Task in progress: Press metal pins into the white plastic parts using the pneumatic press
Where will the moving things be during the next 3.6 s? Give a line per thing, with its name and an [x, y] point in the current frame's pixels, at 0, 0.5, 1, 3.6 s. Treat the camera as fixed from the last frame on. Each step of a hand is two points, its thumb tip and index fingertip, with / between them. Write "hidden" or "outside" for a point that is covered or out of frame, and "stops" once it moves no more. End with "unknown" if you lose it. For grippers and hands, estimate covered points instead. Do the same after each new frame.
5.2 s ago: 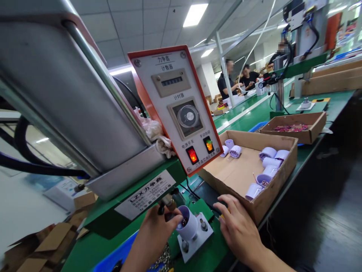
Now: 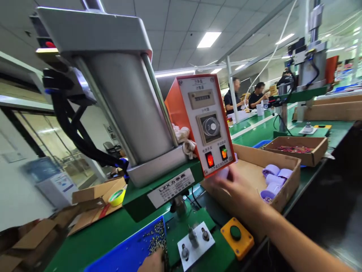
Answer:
white plastic cup-shaped part: [222, 175] [185, 215] [186, 217] [192, 231]
right hand: [211, 177]/[210, 162] [184, 230]/[181, 200] [186, 236]/[180, 209] [195, 248]/[192, 205]

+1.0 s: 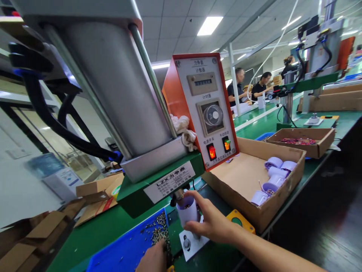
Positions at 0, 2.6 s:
white plastic cup-shaped part: [187, 211] [193, 223]
left hand: [166, 255]/[171, 256] [164, 247]/[166, 242]
right hand: [187, 230]/[180, 203] [196, 241]/[193, 199]

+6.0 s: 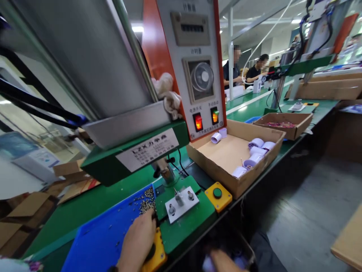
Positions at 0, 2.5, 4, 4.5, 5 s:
white plastic cup-shaped part: [216, 138] [190, 177] [175, 193] [175, 193] [175, 196]
right hand: [207, 256]/[207, 247] [187, 180]/[189, 161] [217, 203]/[209, 200] [220, 206]/[212, 202] [178, 210]/[176, 174]

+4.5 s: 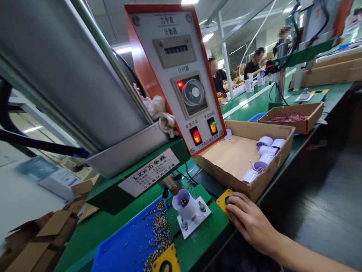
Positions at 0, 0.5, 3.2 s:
right hand: [234, 214]/[225, 211] [190, 223]/[184, 185] [231, 217]/[221, 207]

